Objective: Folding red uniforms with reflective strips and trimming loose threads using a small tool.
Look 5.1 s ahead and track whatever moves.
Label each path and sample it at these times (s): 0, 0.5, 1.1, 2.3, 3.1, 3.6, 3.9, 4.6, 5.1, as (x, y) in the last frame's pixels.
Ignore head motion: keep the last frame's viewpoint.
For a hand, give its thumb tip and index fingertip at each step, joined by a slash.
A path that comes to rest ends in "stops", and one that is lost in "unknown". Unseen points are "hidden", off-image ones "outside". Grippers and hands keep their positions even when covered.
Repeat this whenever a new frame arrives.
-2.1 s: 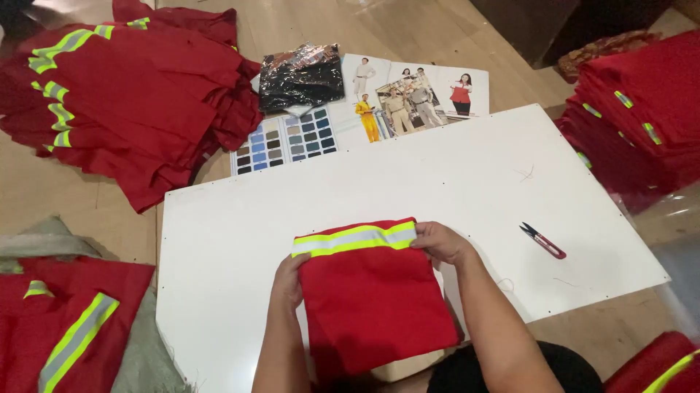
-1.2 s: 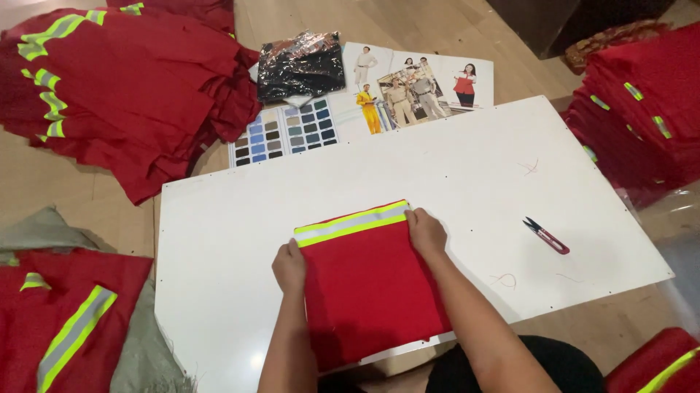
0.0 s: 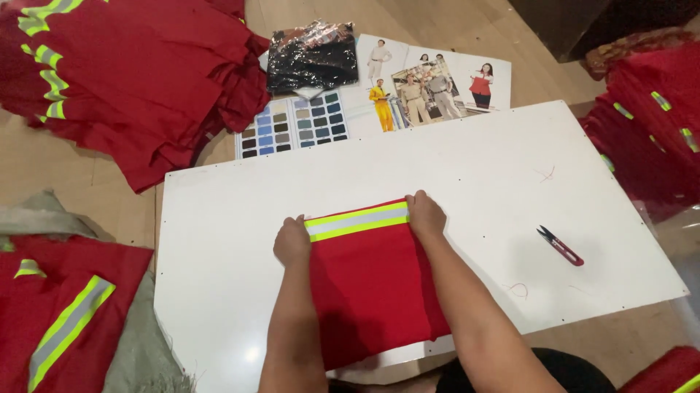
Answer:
red polo shirt with KBM logo: (372, 282) (377, 284) (373, 280) (404, 360) (375, 285) (377, 292) (373, 289) stops
left hand: (302, 216)/(298, 230) (292, 248)/(295, 261) (302, 260)/(302, 271) (278, 283)/(300, 277) (321, 273)/(303, 269) (310, 256)/(306, 244) (299, 255)/(295, 243) (308, 237)/(303, 237) (310, 236)/(295, 226)
right hand: (407, 195)/(414, 206) (432, 210)/(427, 210) (431, 240)/(436, 248) (496, 247)/(475, 249) (418, 255)/(427, 248) (426, 234)/(425, 228) (422, 238)/(422, 224) (394, 263)/(397, 244) (392, 254)/(418, 222)

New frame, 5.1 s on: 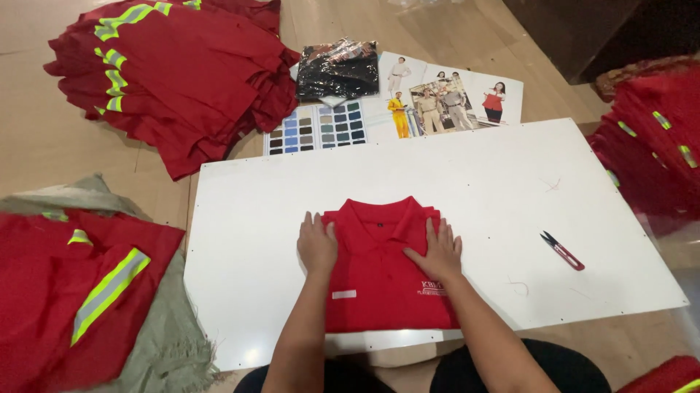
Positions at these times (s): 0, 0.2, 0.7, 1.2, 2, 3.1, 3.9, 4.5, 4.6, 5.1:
red polo shirt with KBM logo: (383, 267) (383, 267) (383, 267) (397, 266) (401, 270) (398, 272) stops
left hand: (330, 225)/(317, 216) (365, 260)/(354, 245) (377, 284)/(363, 264) (364, 284)/(352, 275) (350, 289)/(339, 283) (349, 288)/(340, 285) (347, 285)/(339, 283) (346, 302)/(339, 299) (346, 304)/(340, 301) (344, 294)/(336, 295)
right hand: (403, 246)/(429, 220) (396, 256)/(415, 229) (400, 281)/(423, 265) (459, 291)/(467, 297) (445, 298)/(464, 296) (446, 273)/(440, 265) (450, 307)/(466, 305) (455, 297)/(456, 298) (452, 293)/(450, 289) (453, 302)/(453, 300)

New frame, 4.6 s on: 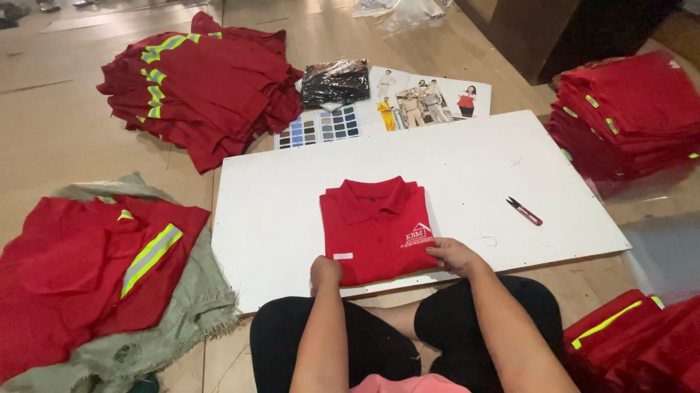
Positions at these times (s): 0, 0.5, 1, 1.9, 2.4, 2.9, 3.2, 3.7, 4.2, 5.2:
red polo shirt with KBM logo: (378, 233) (377, 235) (372, 234) (376, 240) (373, 244) (314, 259) outside outside outside outside
left hand: (336, 264)/(332, 264) (334, 257)/(328, 261) (329, 260)/(323, 263) (326, 246)/(324, 255) (330, 237)/(328, 240) (245, 255)/(247, 252) outside outside outside outside
right hand: (423, 250)/(422, 248) (426, 261)/(427, 260) (430, 258)/(433, 258) (415, 235)/(421, 246) (411, 239)/(414, 240) (354, 232)/(351, 227) (186, 345)/(175, 333) outside outside outside

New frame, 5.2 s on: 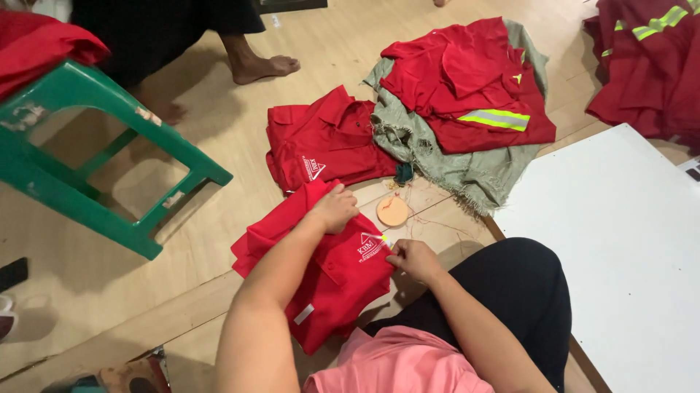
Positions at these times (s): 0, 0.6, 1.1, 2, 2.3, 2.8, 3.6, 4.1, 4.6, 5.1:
red polo shirt with KBM logo: (334, 267) (330, 254) (342, 253) (329, 260) (326, 260) (319, 261) (331, 255) (322, 258) (322, 259) (315, 259)
left hand: (342, 219)/(350, 214) (326, 178)/(328, 181) (345, 177)/(337, 177) (309, 182)/(304, 174) (282, 215)/(275, 219) (269, 208)/(271, 206) (302, 188)/(288, 211) (283, 208)/(284, 206) (288, 223)/(287, 224) (207, 230)/(218, 237)
right hand: (390, 261)/(396, 259) (385, 256)/(386, 252) (391, 257)/(394, 254) (398, 253)/(399, 254) (402, 254)/(399, 253) (374, 273)/(374, 249) (387, 306)/(365, 263) (384, 307)/(364, 265) (382, 305)/(364, 263) (376, 288)/(369, 249)

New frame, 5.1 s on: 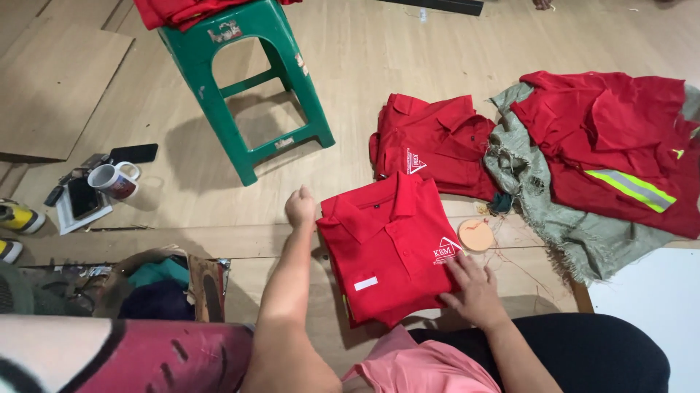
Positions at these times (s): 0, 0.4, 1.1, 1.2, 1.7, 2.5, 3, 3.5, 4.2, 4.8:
red polo shirt with KBM logo: (390, 249) (391, 248) (388, 257) (387, 258) (417, 234) stops
red shirt with reflective strips: (610, 147) (610, 147) (610, 147) (610, 147) (610, 147) (610, 147) (636, 143) (632, 151) (624, 190) (671, 199)
left hand: (304, 188)/(309, 197) (342, 207)/(328, 219) (330, 203)/(324, 217) (327, 202)/(320, 211) (387, 161)/(380, 156) (621, 175)/(603, 161) (612, 171)/(606, 173) outside (584, 247)/(573, 247) outside
right hand: (443, 299)/(449, 259) (444, 317)/(443, 267) (413, 344)/(396, 326) (411, 340)/(398, 331) (594, 301)/(603, 291) (614, 310)/(622, 314) (607, 296)/(611, 303) (658, 315)/outside (650, 358)/(653, 344) outside

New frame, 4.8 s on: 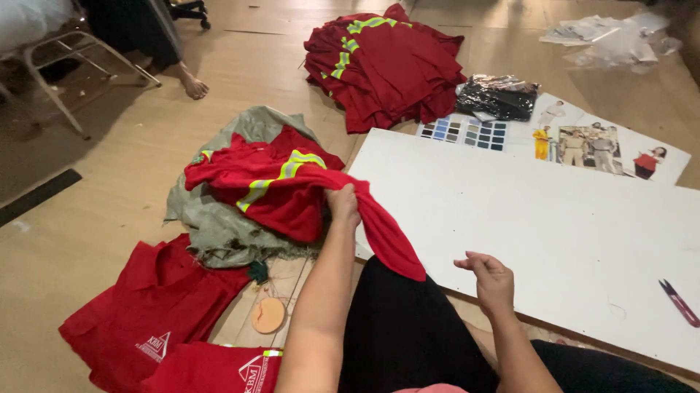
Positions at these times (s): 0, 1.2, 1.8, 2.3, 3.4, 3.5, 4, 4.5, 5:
red shirt with reflective strips: (293, 191) (409, 203) (410, 199) (421, 191) (429, 229) (430, 228) (432, 230) (445, 239) (446, 233)
red-handled thread snips: (680, 303) (680, 303) (680, 303) (680, 303) (575, 261) (556, 261) (564, 253) (596, 259) (631, 264)
left hand: (355, 189)/(343, 175) (470, 270)/(472, 261) (475, 287)/(462, 274) (502, 260)/(493, 264) (497, 292)/(490, 287) (495, 267)/(492, 254) (464, 243)/(450, 212) (447, 252)/(444, 253) (439, 219)/(410, 209)
right hand: (471, 257)/(465, 256) (506, 280)/(506, 280) (560, 269)/(555, 273) (675, 300)/(699, 305) (575, 259)/(571, 260) (557, 257)/(554, 264) (552, 260)/(552, 256) (651, 263)/(660, 279) (623, 265)/(634, 265)

